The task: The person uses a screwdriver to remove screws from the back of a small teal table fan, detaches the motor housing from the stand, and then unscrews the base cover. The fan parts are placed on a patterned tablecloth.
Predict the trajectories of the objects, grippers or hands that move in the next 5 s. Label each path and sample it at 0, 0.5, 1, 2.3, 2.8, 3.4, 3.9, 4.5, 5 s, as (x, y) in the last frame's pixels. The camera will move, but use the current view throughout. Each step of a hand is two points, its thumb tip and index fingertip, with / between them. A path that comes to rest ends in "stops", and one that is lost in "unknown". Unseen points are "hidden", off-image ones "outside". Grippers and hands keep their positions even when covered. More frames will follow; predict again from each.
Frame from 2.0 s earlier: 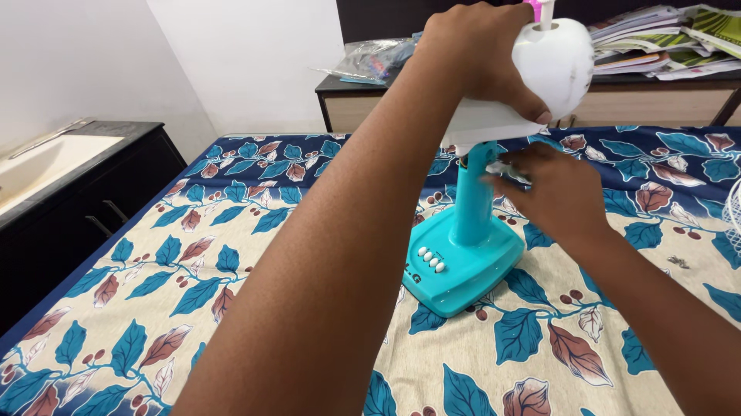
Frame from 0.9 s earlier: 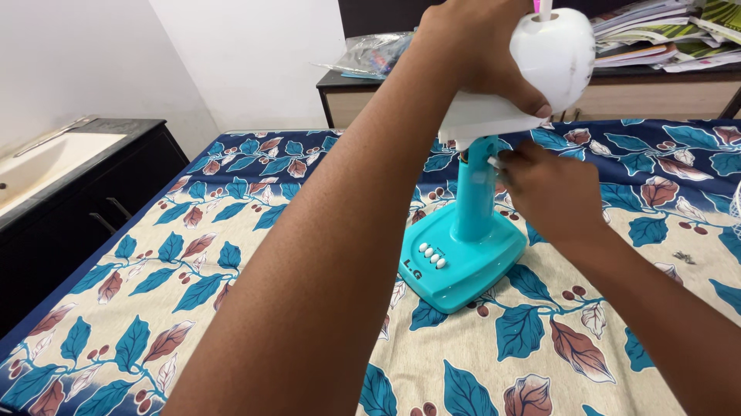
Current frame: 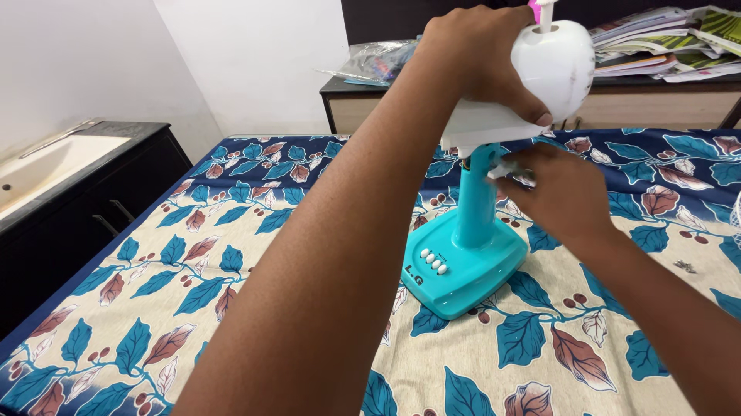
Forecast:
teal table fan with white motor housing: (479, 169) (479, 168) (479, 170) (483, 186) stops
green-handled screwdriver: (521, 178) (527, 162) (517, 186) (646, 244) (553, 229) (532, 185) (525, 177) (507, 174) (516, 178)
bolt with white plastic knob: (500, 170) (504, 169) (503, 176) hidden (640, 243) (640, 243) (640, 243) hidden hidden
left hand: (530, 130)/(530, 19) (533, 126)/(523, 26) (532, 125)/(526, 25) (485, 175)/(448, 62) (481, 171)/(441, 64) (479, 169)/(431, 70) (476, 171)/(431, 72) (476, 173)/(440, 71) (477, 171)/(438, 73)
right hand: (496, 184)/(508, 169) (502, 165)/(498, 180) (507, 187)/(514, 172) (620, 240)/(626, 225) (534, 231)/(532, 225) (519, 180)/(515, 171) (515, 177)/(508, 167) (505, 173)/(493, 186) (505, 177)/(499, 178)

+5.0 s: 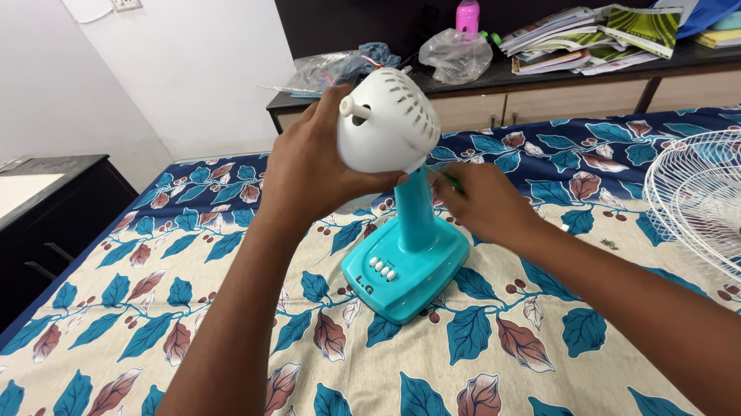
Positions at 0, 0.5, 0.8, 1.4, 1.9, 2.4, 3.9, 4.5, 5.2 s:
green-handled screwdriver: (449, 181) (438, 166) (444, 179) (448, 183) (443, 171) (439, 163) (442, 176) (444, 175) (449, 178)
right hand: (439, 182)/(434, 183) (453, 182)/(440, 160) (444, 181)/(442, 189) (443, 176)/(435, 194) (454, 184)/(447, 168) (461, 184)/(443, 164) (440, 177)/(432, 185) (443, 178)/(432, 188) (449, 181)/(438, 182)

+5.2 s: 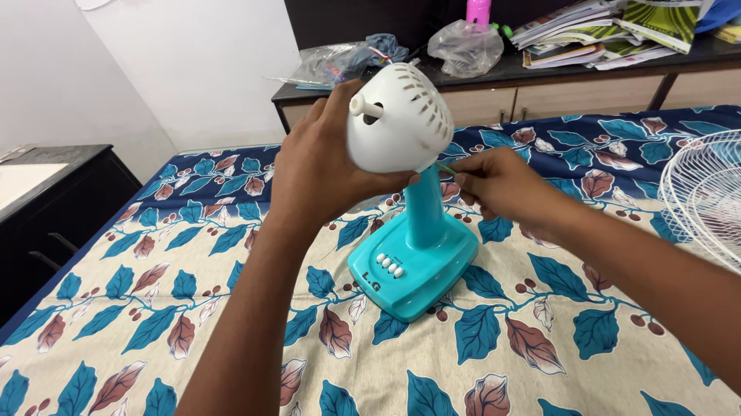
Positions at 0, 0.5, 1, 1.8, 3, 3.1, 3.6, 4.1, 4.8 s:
right hand: (458, 177)/(447, 177) (457, 157)/(459, 178) (460, 179)/(447, 163) (458, 178)/(448, 181) (464, 166)/(452, 182) (464, 170)/(452, 182) (460, 175)/(448, 178) (480, 189)/(456, 160) (480, 188)/(459, 160)

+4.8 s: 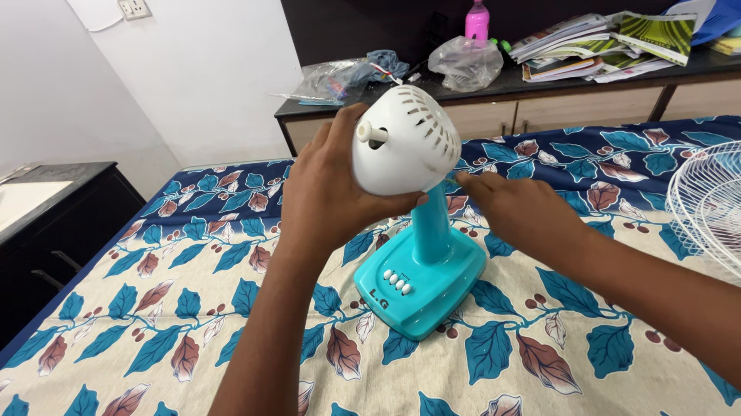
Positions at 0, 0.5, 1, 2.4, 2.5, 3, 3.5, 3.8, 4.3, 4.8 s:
teal table fan with white motor housing: (428, 209) (430, 212) (427, 210) (430, 211) (428, 213) (430, 210) (425, 210) (434, 229) (460, 259) (453, 250)
green-handled screwdriver: (457, 183) (464, 191) (467, 192) hidden hidden (488, 217) (467, 205) (465, 209) (490, 252) (477, 250)
left hand: (420, 203)/(370, 109) (420, 208)/(367, 113) (421, 205)/(363, 110) (425, 203)/(368, 107) (426, 202)/(367, 110) (424, 195)/(354, 108) (378, 256)/(299, 174) (358, 300)/(306, 261) (360, 318)/(368, 321) (362, 313)/(375, 302)
right hand: (485, 203)/(463, 175) (471, 192)/(460, 197) (459, 186)/(450, 207) (475, 212)/(453, 189) (463, 230)/(438, 205) (453, 230)/(469, 199) (432, 246)/(442, 200) (456, 239)/(467, 202) (485, 246)/(487, 231) (478, 250)/(476, 232)

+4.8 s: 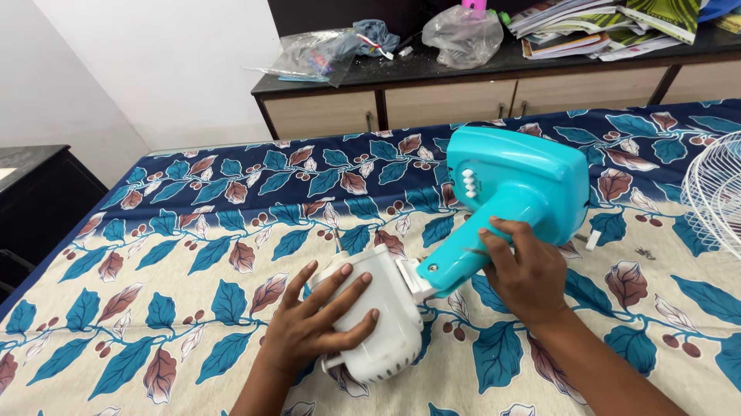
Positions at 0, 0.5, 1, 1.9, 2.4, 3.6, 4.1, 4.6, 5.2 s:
teal table fan with white motor housing: (459, 254) (432, 221) (409, 193) (408, 188) (418, 192) (430, 197) stops
green-handled screwdriver: (484, 253) (475, 244) (443, 179) (401, 247) (399, 238) (411, 234) (425, 241) (421, 241) (418, 239)
small metal screw: hidden hidden (370, 203) (359, 206) (364, 216) (389, 225) stops
left hand: (358, 325)/(373, 316) (339, 304)/(311, 268) (332, 300)/(313, 273) (354, 305)/(335, 274) (360, 305)/(334, 267) (365, 299)/(325, 257) stops
right hand: (484, 252)/(484, 234) (458, 243)/(447, 190) (426, 219)/(414, 160) (401, 253)/(393, 234) (401, 250)/(394, 227) (422, 244)/(410, 230) (417, 250)/(415, 229) (408, 245)/(412, 233) (410, 248)/(410, 231)

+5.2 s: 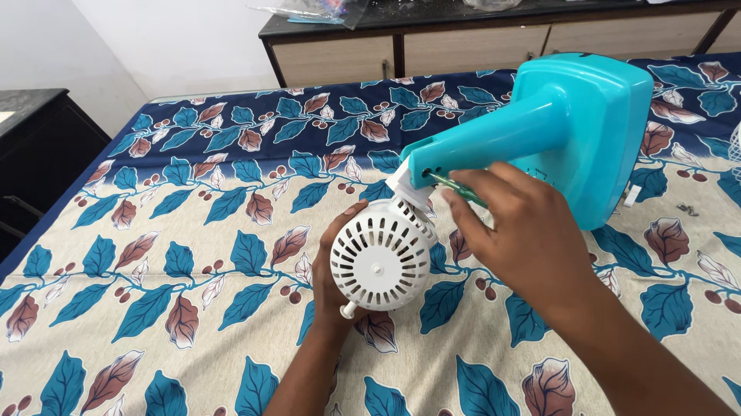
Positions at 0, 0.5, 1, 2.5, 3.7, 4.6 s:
teal table fan with white motor housing: (469, 146) (467, 145) (469, 146) (433, 149) (425, 148) (440, 148)
green-handled screwdriver: (462, 191) (463, 192) (466, 188) (626, 255) outside (439, 191)
small metal screw: (427, 173) (426, 174) (428, 175) (586, 258) hidden hidden
left hand: (396, 261)/(352, 212) (396, 261)/(353, 213) (397, 262)/(352, 211) (365, 270)/(328, 228) (362, 265)/(319, 222) (379, 265)/(327, 210)
right hand: (452, 201)/(452, 181) (453, 203)/(458, 185) (458, 197)/(464, 186) (593, 258)/(586, 250) (712, 199)/outside (427, 200)/(428, 182)

